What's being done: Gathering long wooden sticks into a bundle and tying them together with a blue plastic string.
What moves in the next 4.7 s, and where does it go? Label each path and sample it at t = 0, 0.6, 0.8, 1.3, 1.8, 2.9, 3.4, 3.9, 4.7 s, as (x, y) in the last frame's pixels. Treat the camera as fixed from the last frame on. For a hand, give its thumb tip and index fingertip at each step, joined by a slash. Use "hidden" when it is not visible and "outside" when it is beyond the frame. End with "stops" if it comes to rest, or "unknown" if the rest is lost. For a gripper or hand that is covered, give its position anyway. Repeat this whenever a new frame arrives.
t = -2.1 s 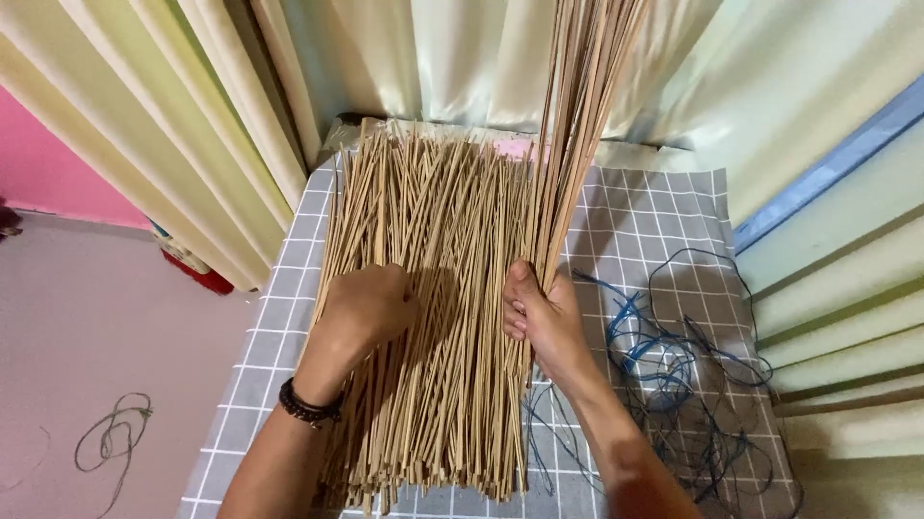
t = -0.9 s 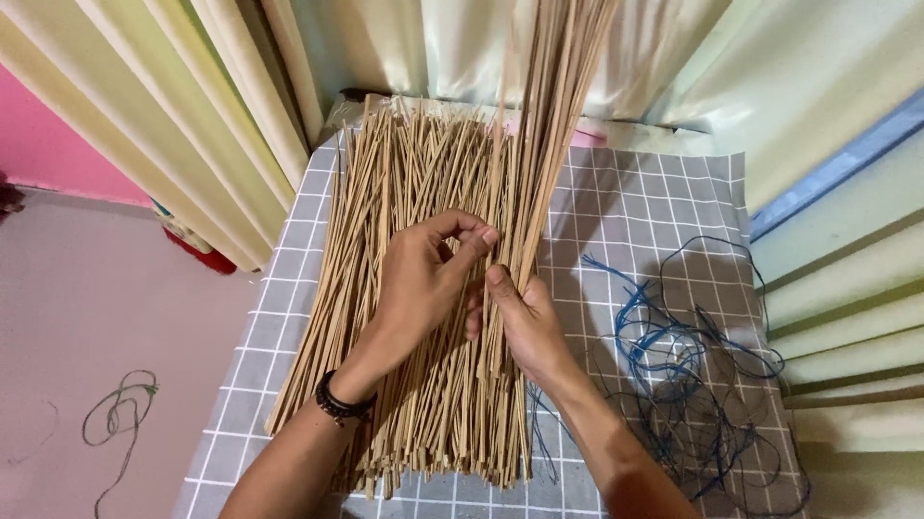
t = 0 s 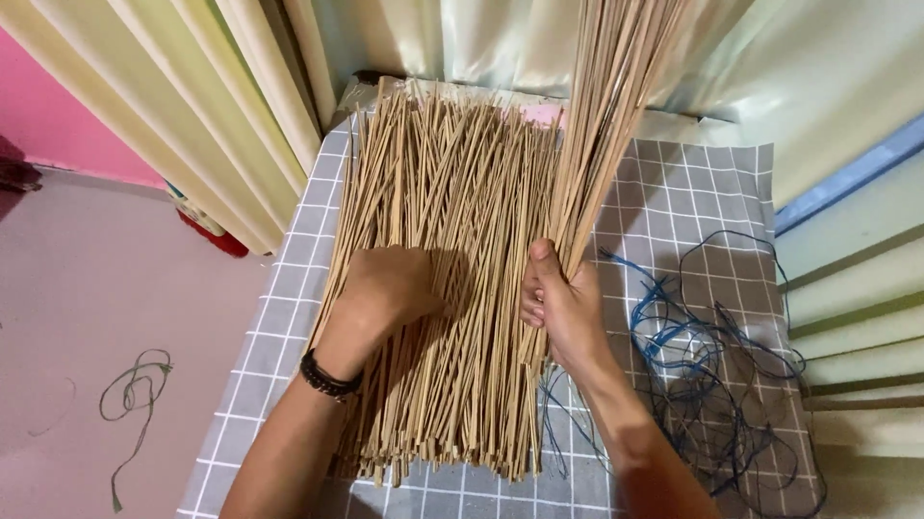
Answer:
bundle of long wooden sticks: (599, 127) (601, 128) (604, 125) (622, 116) (615, 102) (640, 121) (638, 128) (759, 148) (745, 144)
thin wooden stick: hidden hidden (423, 262) (398, 242) (522, 147) (574, 161) hidden hidden hidden
left hand: (441, 313)/(413, 309) (415, 289)/(408, 302) (411, 289)/(411, 306) (397, 276)/(396, 291) (484, 256)/(491, 262) (531, 281)/(524, 279) (507, 275)/(510, 261) (502, 261)/(512, 254) (471, 257)/(476, 246)
right hand: (545, 239)/(538, 295) (542, 242)/(536, 293) (545, 237)/(540, 292) (552, 233)/(539, 289) (541, 238)/(515, 280) (549, 239)/(525, 261) (567, 239)/(552, 276) (590, 231)/(596, 262) (617, 221)/(601, 253)

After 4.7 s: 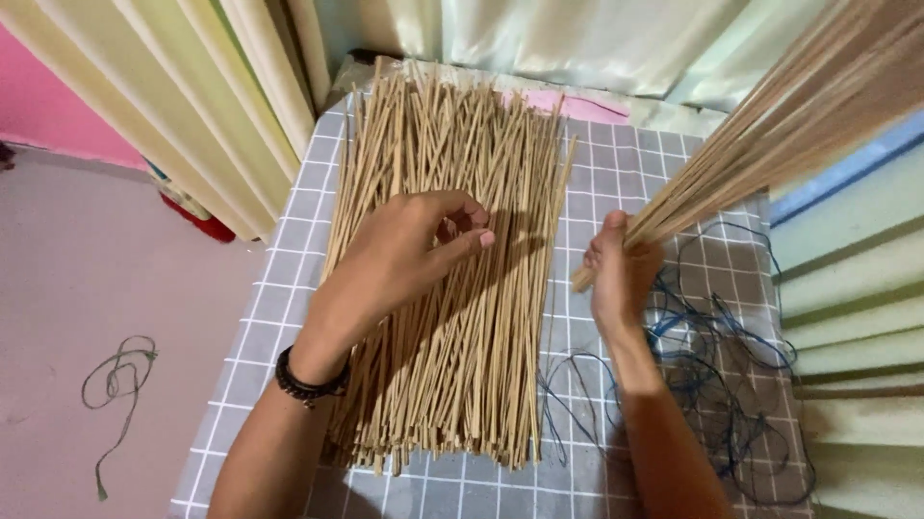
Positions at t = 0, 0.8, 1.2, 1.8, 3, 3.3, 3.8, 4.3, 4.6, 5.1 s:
bundle of long wooden sticks: (758, 133) (759, 136) (770, 148) (760, 135) (756, 138) (749, 142) (734, 126) (726, 115) (634, 112) (564, 123)
thin wooden stick: hidden hidden hidden hidden hidden hidden hidden (438, 234) (483, 177) (518, 149)
left hand: (480, 242)/(485, 232) (480, 238)/(484, 232) (478, 236)/(479, 230) (473, 236)/(476, 231) (478, 244)/(482, 238) (480, 239)/(483, 235) (432, 278)/(416, 275) (416, 263)/(418, 276) (460, 222)/(470, 234) (504, 224)/(510, 231)
right hand: (624, 209)/(606, 242) (597, 217)/(601, 245) (583, 228)/(594, 256) (569, 238)/(588, 249) (557, 240)/(586, 269) (551, 247)/(590, 274) (555, 236)/(577, 272) (589, 212)/(597, 250) (551, 222)/(527, 253) (495, 255)/(480, 289)

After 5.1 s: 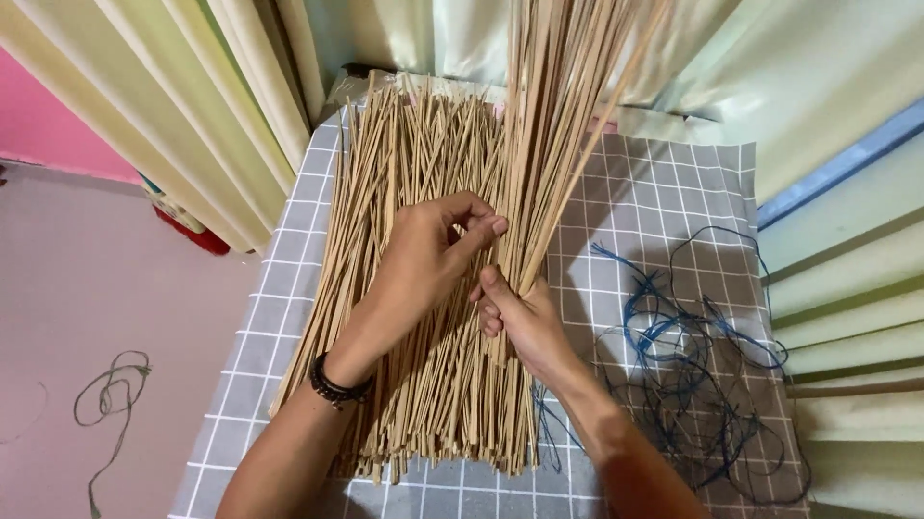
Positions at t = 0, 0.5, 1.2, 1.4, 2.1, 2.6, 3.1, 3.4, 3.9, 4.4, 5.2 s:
bundle of long wooden sticks: (552, 133) (554, 130) (604, 126) (606, 124) (596, 124) (552, 130) (528, 128) (492, 131) (482, 138) (579, 136) (624, 129)
thin wooden stick: hidden hidden hidden (422, 253) (442, 199) (495, 169) hidden hidden hidden hidden hidden
left hand: (496, 232)/(502, 238) (504, 228)/(505, 233) (403, 276)/(403, 289) (406, 270)/(407, 286) (430, 251)/(435, 269) (487, 229)/(492, 238) (491, 227)/(497, 244) (530, 242)/(471, 209) (514, 243)/(493, 208) (483, 244)/(474, 227) (402, 289)/(404, 299)
right hand: (488, 263)/(474, 297) (491, 264)/(495, 303) (533, 243)/(530, 284) (533, 241)/(536, 286) (527, 245)/(522, 288) (486, 258)/(460, 299) (485, 270)/(483, 308) (459, 308)/(463, 329) (461, 312)/(460, 331) (504, 270)/(505, 295) (532, 248)/(558, 288)

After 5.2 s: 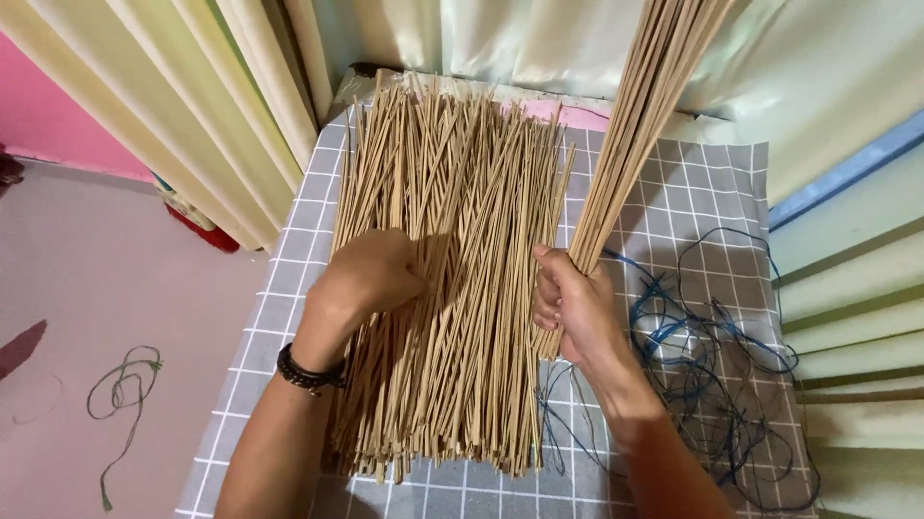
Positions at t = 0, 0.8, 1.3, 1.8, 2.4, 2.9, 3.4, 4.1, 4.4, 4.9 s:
bundle of long wooden sticks: (632, 130) (551, 141) (576, 139) (594, 137) (586, 136) (552, 142) (544, 140) (567, 137) (570, 137) (541, 142)
thin wooden stick: (426, 259) (502, 158) (519, 158) hidden hidden hidden hidden hidden hidden hidden
thin wooden stick: hidden hidden hidden hidden (419, 239) (491, 162) hidden hidden hidden hidden
thin wooden stick: hidden hidden hidden hidden hidden hidden hidden (421, 253) (452, 194) (508, 157)
left hand: (407, 289)/(409, 299) (503, 244)/(503, 252) (515, 240)/(514, 245) (421, 286)/(406, 290) (401, 278)/(412, 288) (481, 236)/(487, 243) (479, 235)/(466, 249) (407, 284)/(405, 286) (428, 255)/(436, 263) (492, 234)/(499, 238)
right hand: (538, 249)/(564, 290) (498, 250)/(505, 283) (502, 262)/(499, 306) (526, 253)/(538, 297) (520, 249)/(529, 291) (480, 260)/(486, 280) (507, 257)/(504, 301) (520, 251)/(520, 297) (516, 250)/(507, 298) (493, 263)/(483, 312)

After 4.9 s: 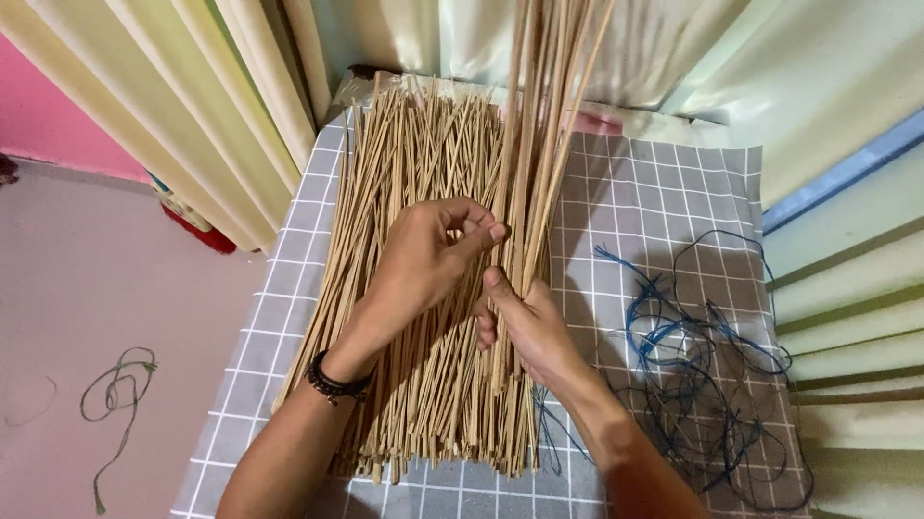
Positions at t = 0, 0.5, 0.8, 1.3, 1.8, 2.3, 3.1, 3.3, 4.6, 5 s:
bundle of long wooden sticks: (539, 144) (556, 140) (571, 140) (569, 140) (561, 140) (561, 141) (593, 140) (589, 140) (567, 142) (566, 140)
thin wooden stick: hidden hidden hidden (416, 235) (484, 177) (513, 156) hidden hidden hidden hidden
thin wooden stick: hidden hidden hidden hidden hidden hidden hidden hidden (424, 218) (494, 181)
left hand: (489, 235)/(496, 239) (453, 240)/(434, 255) (390, 267)/(382, 276) (399, 263)/(398, 274) (475, 219)/(483, 219) (497, 224)/(505, 226) (433, 286)/(403, 286) (417, 286)/(401, 281) (416, 254)/(418, 257) (480, 250)/(490, 248)
right hand: (491, 264)/(480, 312) (515, 254)/(506, 301) (517, 249)/(515, 294) (513, 253)/(511, 296) (497, 267)/(479, 292) (482, 270)/(469, 298) (517, 253)/(522, 290) (512, 250)/(516, 285) (502, 259)/(488, 290) (481, 256)/(468, 277)

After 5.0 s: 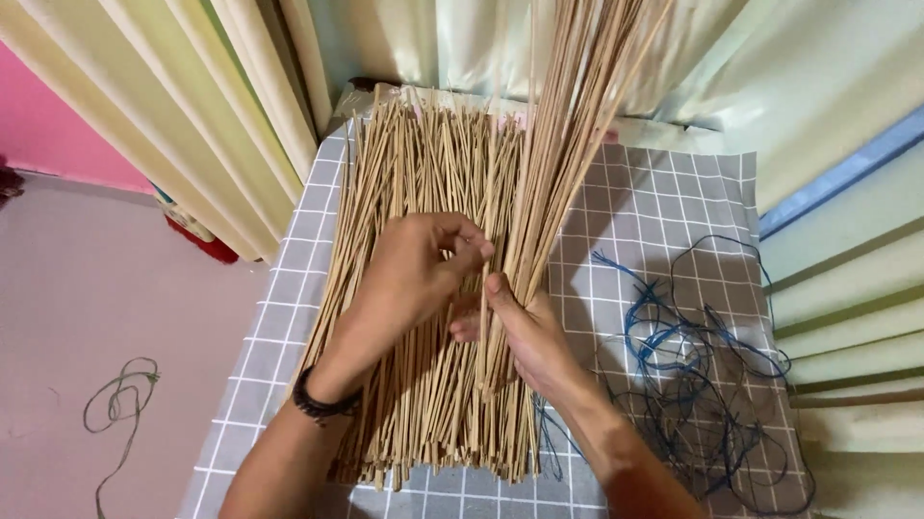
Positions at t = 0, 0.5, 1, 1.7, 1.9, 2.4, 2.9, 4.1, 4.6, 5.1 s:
bundle of long wooden sticks: (560, 147) (540, 146) (575, 142) (578, 145) (572, 144) (528, 145) (572, 144) (546, 144) (563, 145) (566, 147)
thin wooden stick: (491, 187) (506, 165) hidden hidden hidden hidden hidden hidden hidden hidden
thin wooden stick: hidden hidden hidden (446, 230) (490, 165) (502, 159) hidden hidden hidden hidden
left hand: (478, 255)/(488, 253) (488, 259)/(493, 255) (450, 301)/(426, 301) (433, 264)/(441, 273) (462, 253)/(480, 251) (491, 246)/(499, 247) (446, 306)/(420, 313) (494, 263)/(502, 264) (450, 299)/(434, 305) (450, 320)/(438, 309)
right hand: (479, 260)/(466, 282) (493, 270)/(493, 313) (515, 255)/(511, 289) (516, 256)/(512, 293) (508, 262)/(501, 287) (492, 264)/(490, 307) (519, 258)/(516, 300) (495, 268)/(488, 297) (504, 256)/(512, 304) (507, 254)/(509, 300)

